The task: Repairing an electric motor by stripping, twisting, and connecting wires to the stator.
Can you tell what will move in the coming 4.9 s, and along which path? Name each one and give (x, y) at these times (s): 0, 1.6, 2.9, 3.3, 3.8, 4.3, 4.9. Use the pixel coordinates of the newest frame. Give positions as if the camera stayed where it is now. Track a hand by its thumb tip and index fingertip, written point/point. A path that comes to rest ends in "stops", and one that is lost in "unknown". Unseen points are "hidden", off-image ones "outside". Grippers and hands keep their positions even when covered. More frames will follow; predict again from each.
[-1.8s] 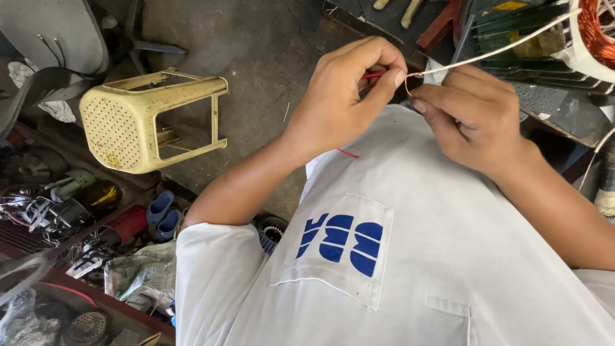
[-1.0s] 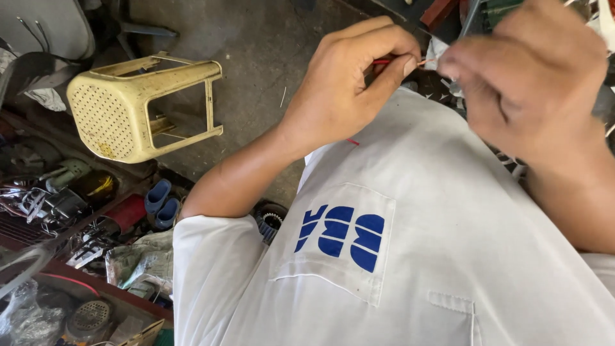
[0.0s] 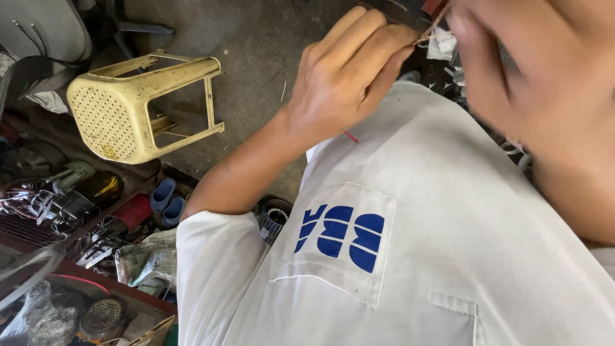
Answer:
short red wire: (352, 136) (328, 144) hidden (317, 145) hidden hidden hidden
white-sleeved copper lead wire: (425, 38) (430, 35) (420, 24) (498, 7) (416, 44) (420, 25) outside
left hand: (407, 40)/(406, 38) (403, 37)/(404, 41) (399, 29)/(402, 29) (400, 37)/(408, 36) (393, 39)/(398, 48) (398, 26)/(405, 22) (399, 33)/(410, 31)

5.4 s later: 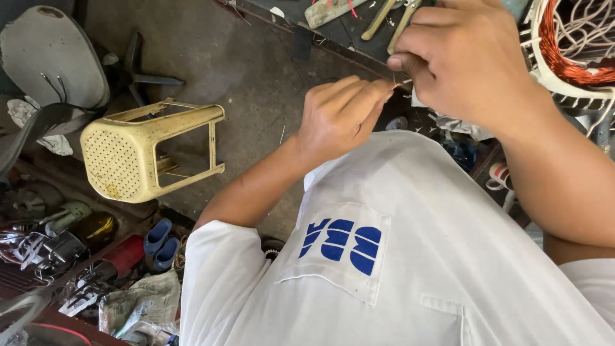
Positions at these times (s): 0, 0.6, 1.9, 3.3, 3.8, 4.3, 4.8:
short red wire: hidden hidden (323, 172) (329, 153) (295, 184) (293, 176) (309, 174)
white-sleeved copper lead wire: (406, 82) (406, 79) (474, 63) (472, 61) (408, 82) (410, 77) (445, 72)
left hand: (384, 86)/(389, 87) (381, 76)/(390, 77) (397, 83)/(402, 89) (391, 79)/(393, 87) (392, 80)/(390, 96) (390, 78)/(395, 71) (403, 83)/(394, 85)
right hand: (402, 48)/(403, 60) (414, 62)/(417, 69) (417, 91)/(422, 91) (401, 84)/(418, 76) (411, 63)/(424, 68) (415, 51)/(429, 56) (465, 49)/(462, 53)

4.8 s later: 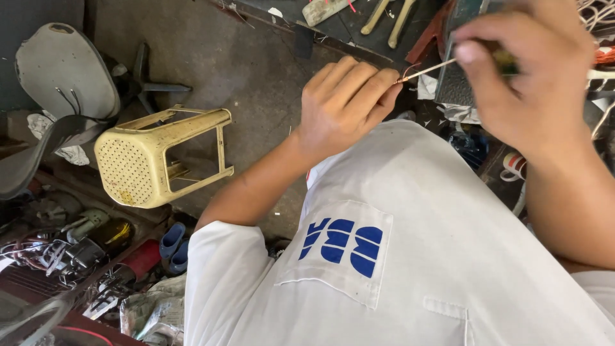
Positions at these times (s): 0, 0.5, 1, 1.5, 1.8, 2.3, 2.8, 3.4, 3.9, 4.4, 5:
short red wire: (308, 175) (380, 100) (302, 196) (297, 197) (299, 200) (332, 155) (347, 144) (314, 131) (354, 144) (408, 135) (379, 162)
white-sleeved copper lead wire: (442, 64) (522, 36) (518, 37) (524, 35) (523, 37) (429, 86) (492, 57) (469, 73) (446, 63) (483, 81) (478, 82)
silver utility knife: hidden hidden hidden hidden hidden hidden hidden outside outside outside (582, 226)
left hand: (399, 78)/(390, 80) (394, 88)/(397, 90) (389, 89)/(392, 98) (399, 93)/(402, 100) (397, 94)/(402, 105) (405, 87)/(411, 89) (409, 89)/(411, 91) (394, 118)/(405, 113) (387, 125)/(396, 115) (431, 129)/(439, 126) (414, 131)/(422, 127)
right hand: (463, 39)/(460, 43) (409, 92)/(412, 84) (406, 91)/(414, 89) (409, 104)/(422, 85) (403, 112)/(421, 98) (409, 117)/(426, 67) (427, 117)/(426, 96) (419, 145)/(417, 136) (579, 227)/(594, 207) (570, 223)/(573, 203) (434, 135)/(426, 122)

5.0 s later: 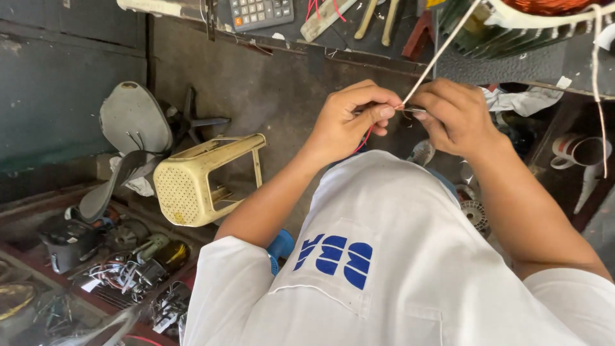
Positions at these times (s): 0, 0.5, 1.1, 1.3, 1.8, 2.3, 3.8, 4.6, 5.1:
short red wire: (364, 142) (281, 154) (352, 155) (357, 140) (272, 158) (284, 162) (354, 177) (282, 158) (279, 165)
white-sleeved copper lead wire: (442, 50) (442, 54) (446, 57) (443, 55) (458, 58) (467, 63) (461, 78) (454, 78) (453, 82)
silver utility knife: (417, 111) (371, 121) (379, 139) (378, 171) (404, 164) (444, 184) (498, 214) (497, 221) (440, 176)
left hand: (392, 107)/(400, 103) (390, 107)/(397, 104) (390, 110)/(398, 106) (391, 111)/(398, 107) (401, 117)/(414, 116) (416, 127)/(429, 112) (417, 131)/(419, 123) (407, 125)/(410, 118) (411, 131)/(421, 122)
right hand: (418, 111)/(411, 101) (411, 111)/(414, 104) (405, 122)/(410, 113) (408, 150)/(407, 139) (413, 128)/(423, 111) (417, 142)/(441, 116) (415, 148)/(439, 113) (403, 141)/(424, 125) (411, 138)/(454, 135)

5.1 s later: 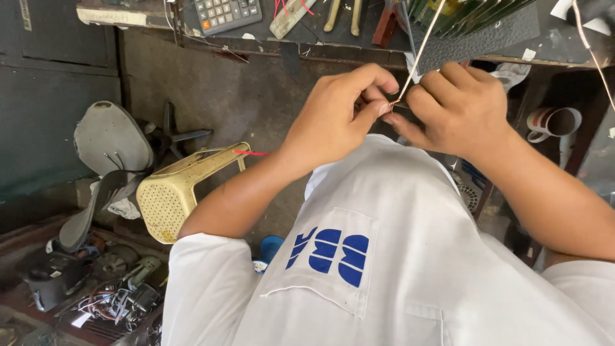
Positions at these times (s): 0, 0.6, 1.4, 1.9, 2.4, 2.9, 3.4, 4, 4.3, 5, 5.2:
short red wire: (255, 154) (254, 119) (246, 120) (240, 97) (226, 95) (229, 110) (228, 116) (234, 103) (232, 106) (237, 101) (237, 103)
white-sleeved copper lead wire: (421, 50) (419, 53) (420, 43) (383, 75) (386, 31) outside outside outside outside (365, 53) (409, 6)
silver utility knife: (404, 106) (507, 84) (423, 85) (404, 38) (481, 26) (411, 58) (394, 21) (401, 37) (412, 71) (418, 19) (400, 92)
left hand: (385, 103)/(394, 93) (386, 95)/(387, 108) (388, 94)/(389, 102) (375, 80)/(368, 93) (352, 59)/(358, 76) (351, 69)/(343, 71) (322, 58)/(329, 72) (338, 61)/(337, 74) (341, 54)/(341, 66) (337, 58)/(338, 65) (343, 59)/(341, 70)
right hand: (387, 113)/(429, 106) (382, 114)/(420, 111) (405, 99)/(411, 98) (382, 60)/(385, 45) (422, 36)/(431, 18) (362, 68)/(365, 58) (365, 33)/(376, 39) (375, 62)/(375, 65) (362, 65)/(364, 43) (367, 27)/(373, 32) (358, 58)/(359, 46)

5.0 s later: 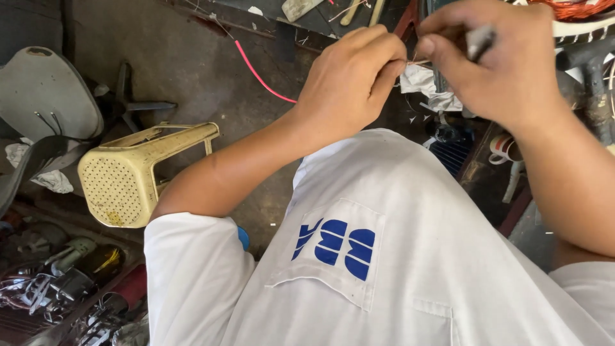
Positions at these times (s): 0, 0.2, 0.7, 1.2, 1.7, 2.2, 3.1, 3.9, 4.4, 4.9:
short red wire: (269, 87) (269, 89) (278, 83) (277, 84) (283, 81) (359, 157) (431, 127) (406, 118) (340, 23) (340, 23)
white-sleeved copper lead wire: (419, 62) (489, 26) (500, 23) (486, 37) (486, 49) (486, 61) (500, 62) (480, 57) (477, 34) (477, 34)
silver utility knife: (480, 40) (455, 111) (476, 107) (458, 113) (479, 60) (513, 187) hidden hidden hidden hidden
snips with cream handles: (364, 12) (364, 12) (364, 12) (364, 12) (364, 12) (364, 12) (364, 12) (364, 12) outside (391, 118)
left hand: (393, 62)/(392, 70) (398, 65)/(395, 76) (407, 68)/(402, 76) (408, 72)/(403, 85) (407, 74)/(401, 85) (429, 116)/(433, 112) (442, 132)/(465, 122) (395, 116)/(409, 106) outside unknown
right hand: (423, 35)/(428, 42) (417, 67)/(421, 55) (420, 77)/(425, 86) (413, 82)/(429, 69) (421, 70)/(431, 77) (517, 163)/(518, 153) unknown

